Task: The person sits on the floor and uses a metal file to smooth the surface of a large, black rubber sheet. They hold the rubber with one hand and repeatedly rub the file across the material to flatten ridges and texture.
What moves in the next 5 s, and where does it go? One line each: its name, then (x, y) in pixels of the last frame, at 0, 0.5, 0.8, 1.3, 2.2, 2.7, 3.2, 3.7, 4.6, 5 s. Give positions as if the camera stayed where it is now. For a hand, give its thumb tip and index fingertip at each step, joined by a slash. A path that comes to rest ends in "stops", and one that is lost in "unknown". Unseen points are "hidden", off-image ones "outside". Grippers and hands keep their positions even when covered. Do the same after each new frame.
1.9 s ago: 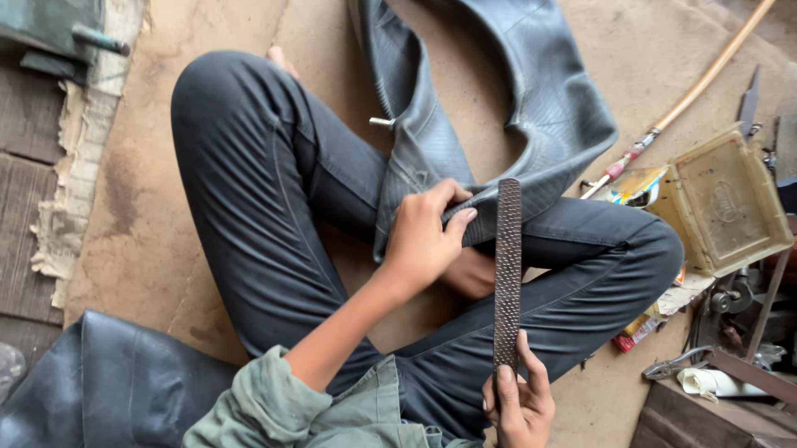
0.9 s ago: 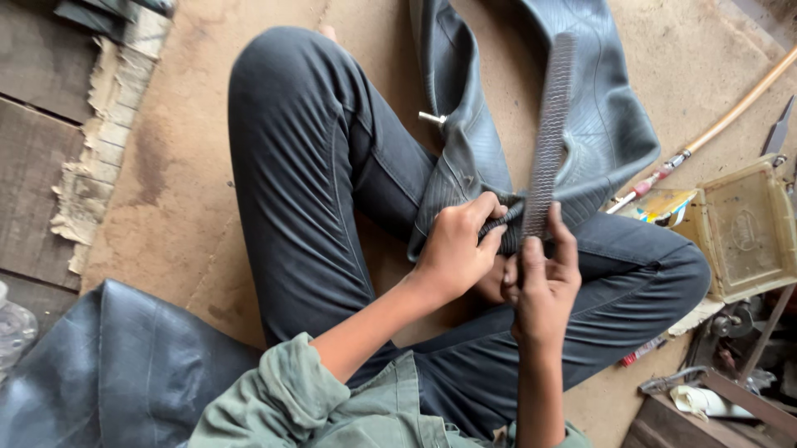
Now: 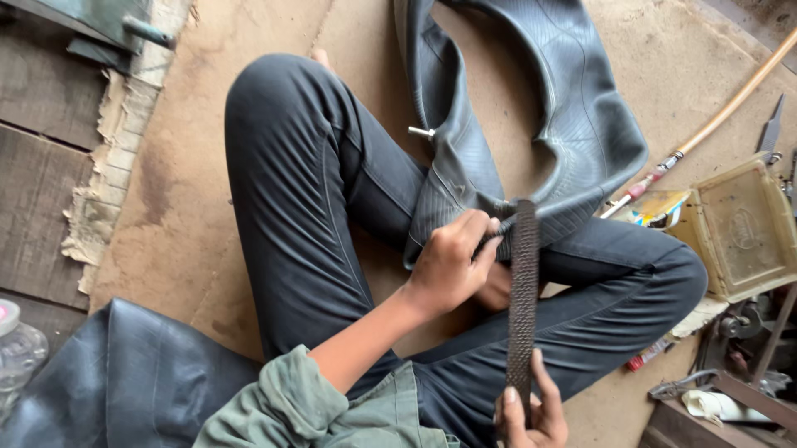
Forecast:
long metal rasp file: (523, 305) (534, 267) (515, 226) (513, 260) (544, 232) (550, 214) (547, 204) (532, 199) (536, 280) (570, 187)
black rubber inner tube: (575, 139) (571, 141) (570, 148) (565, 136) (586, 143) (592, 151) (593, 151) (586, 154) (581, 144) (599, 149)
left hand: (494, 242)/(490, 230) (493, 245)/(494, 236) (489, 253)/(501, 233) (486, 248)/(497, 224) (498, 235)/(497, 225) (500, 229)/(503, 223) (502, 233)/(509, 225) (503, 228)/(513, 219) (501, 230)/(513, 221) (504, 239)/(516, 229)
right hand: (508, 386)/(538, 347) (508, 363)/(543, 326) (504, 307)/(531, 270) (494, 342)/(523, 303) (516, 318)/(547, 279) (520, 303)/(550, 265) (516, 290)/(541, 257) (518, 275)/(535, 242) (515, 359)/(535, 320) (543, 269)/(562, 233)

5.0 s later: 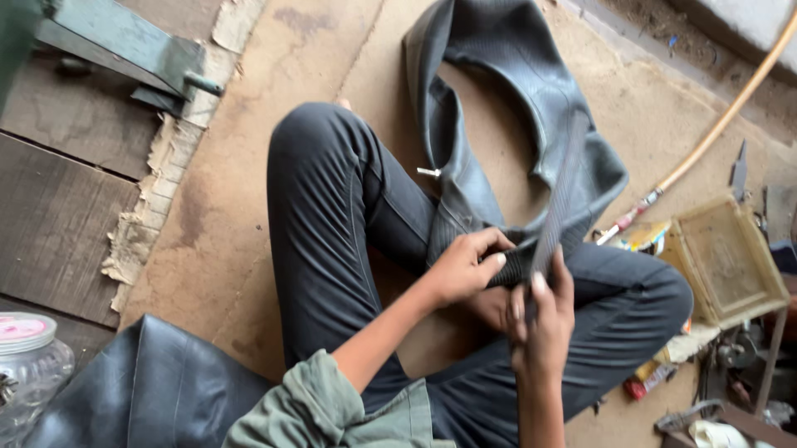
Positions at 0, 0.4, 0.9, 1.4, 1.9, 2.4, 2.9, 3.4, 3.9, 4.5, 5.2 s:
long metal rasp file: (557, 209) (517, 248) (509, 306) (525, 316) (537, 270) (531, 219) (536, 214) (578, 322) (518, 380) stops
black rubber inner tube: (579, 174) (568, 170) (567, 172) (566, 171) (572, 169) (562, 173) (575, 183) (568, 181) (573, 190) (564, 183) (573, 192)
left hand: (501, 257)/(511, 249) (502, 258)/(507, 253) (499, 245)/(502, 241) (499, 243)/(505, 236) (504, 246)/(508, 238) (506, 251)/(512, 243) (511, 260)/(511, 255) (526, 272)/(521, 266) (518, 277)/(514, 273) (503, 278)/(500, 273) (513, 271)/(511, 266)
right hand: (538, 283)/(554, 251) (501, 321)/(518, 292) (499, 378)/(516, 342) (518, 389)/(534, 348) (526, 351)/(540, 310) (525, 297)/(541, 259) (524, 297)/(542, 264) (557, 397)/(577, 361) (542, 422)/(547, 404) (518, 279)/(515, 274) (527, 285)/(542, 302)

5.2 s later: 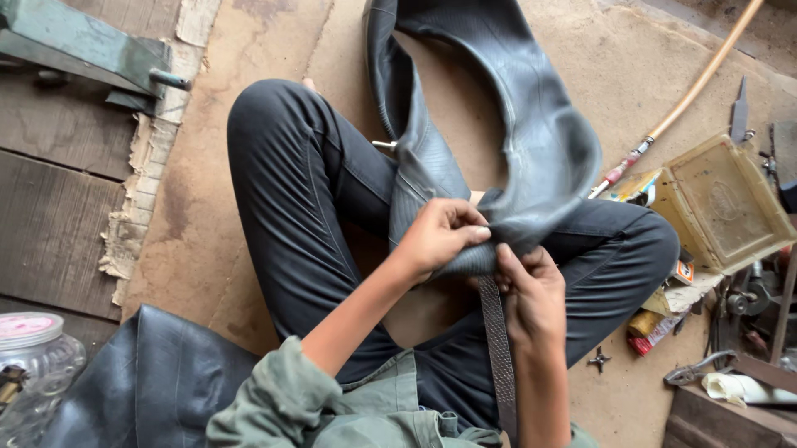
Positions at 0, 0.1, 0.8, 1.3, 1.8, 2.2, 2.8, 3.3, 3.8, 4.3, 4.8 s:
long metal rasp file: (497, 339) (497, 339) (487, 319) (640, 334) (476, 253) (473, 178) (487, 261) (493, 228) (490, 173) (491, 182) (476, 183)
black rubber inner tube: (540, 147) (544, 152) (516, 153) (508, 147) (493, 136) (510, 133) (513, 134) (509, 133) (520, 136) (525, 137) (526, 142)
left hand: (489, 234)/(488, 230) (480, 233)/(482, 238) (476, 216)/(466, 231) (475, 213)/(472, 224) (459, 199)/(468, 209) (466, 247)/(472, 233) (470, 237)/(479, 227) (467, 226)/(472, 219) (467, 229)/(470, 219) stops
right hand: (505, 247)/(522, 262) (502, 255)/(507, 262) (485, 372)/(515, 354) (579, 417)/(576, 402) (492, 330)/(511, 290) (488, 254)/(504, 215) (505, 340)/(520, 303) (505, 306)/(516, 270) (499, 254)/(509, 222) (498, 258)/(515, 226) (476, 264)/(503, 221)

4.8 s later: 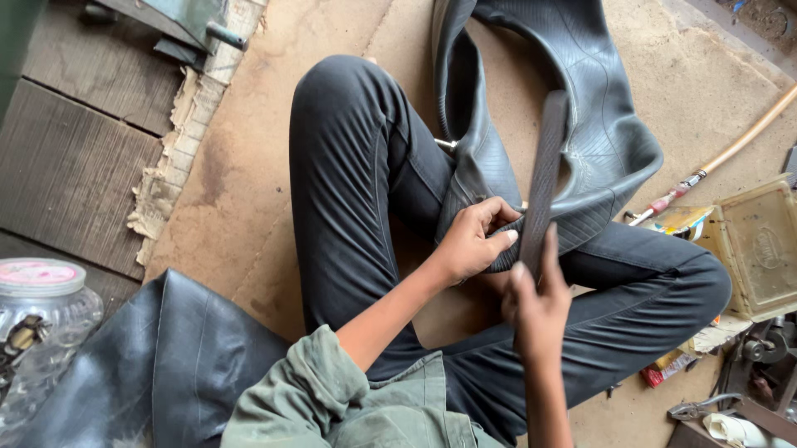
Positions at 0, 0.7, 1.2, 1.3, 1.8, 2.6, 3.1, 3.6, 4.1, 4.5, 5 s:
long metal rasp file: (542, 193) (548, 172) (537, 189) (547, 177) (532, 212) (541, 254) (552, 192) (534, 184) (542, 240) (544, 290) (564, 232)
left hand: (514, 236)/(520, 224) (511, 234)/(518, 219) (513, 235)/(509, 226) (513, 237)/(510, 225) (517, 248)/(514, 236) (505, 235)/(505, 228) (512, 246)/(513, 236) stops
right hand: (517, 272)/(551, 231) (532, 265)/(554, 216) (521, 269)/(546, 226) (535, 263)/(554, 220) (535, 289)/(545, 254) (528, 341)/(541, 307) (540, 280)/(551, 245) (533, 268)/(542, 237) (532, 324)/(547, 287) (530, 377)/(551, 338) (547, 327)/(565, 290)

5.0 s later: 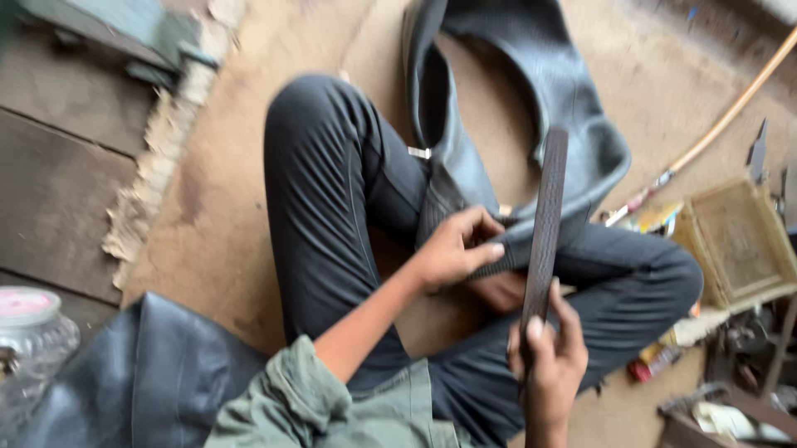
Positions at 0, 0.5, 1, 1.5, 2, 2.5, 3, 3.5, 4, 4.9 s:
long metal rasp file: (545, 230) (547, 180) (518, 227) (514, 251) (516, 296) (533, 291) (541, 218) (531, 188) (524, 191) (517, 305)
left hand: (501, 248)/(500, 236) (505, 254)/(501, 243) (497, 241)/(487, 233) (498, 233)/(493, 226) (497, 235)/(491, 228) (499, 232)/(495, 225) (500, 233)/(497, 226) (506, 235)/(502, 228) (502, 239)/(496, 232) (502, 241)/(497, 235)
right hand: (534, 325)/(551, 288) (537, 265)/(550, 229) (517, 306)/(531, 269) (511, 324)/(525, 288) (512, 372)/(527, 335) (527, 374)/(543, 339) (533, 313)/(548, 275) (524, 268)/(543, 230) (527, 268)/(543, 225) (510, 370)/(527, 342)

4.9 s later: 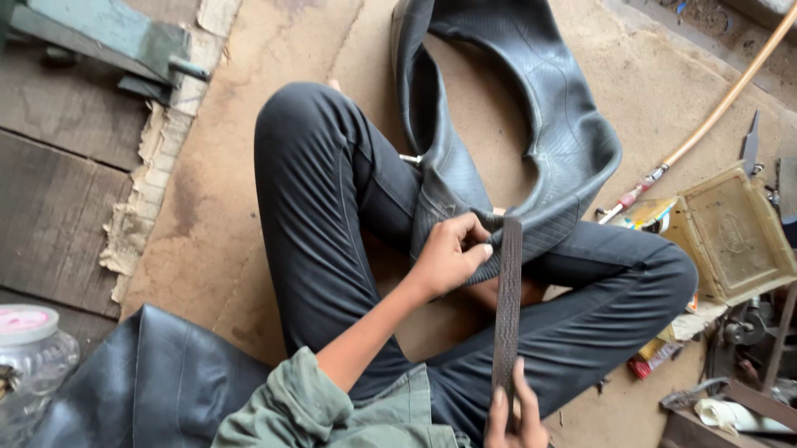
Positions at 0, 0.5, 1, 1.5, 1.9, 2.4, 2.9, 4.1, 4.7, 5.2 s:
long metal rasp file: (507, 314) (522, 253) (530, 186) (525, 194) (525, 304) (529, 270) (528, 227) (531, 240) (537, 304) (542, 285)
left hand: (488, 250)/(483, 245) (490, 250)/(487, 243) (496, 250)/(489, 239) (501, 261)/(497, 251) (496, 256)/(500, 244) (496, 252)/(500, 239) (495, 251)/(503, 236) (510, 267)/(520, 254) (489, 262)/(489, 257) (502, 263)/(500, 251)
right hand: (502, 381)/(518, 352) (517, 340)/(530, 310) (527, 265)/(545, 235) (524, 265)/(536, 237) (530, 381)/(537, 351) (524, 365)/(536, 335) (529, 308)/(531, 275) (527, 322)/(536, 289) (521, 391)/(554, 353) (528, 371)/(554, 336)

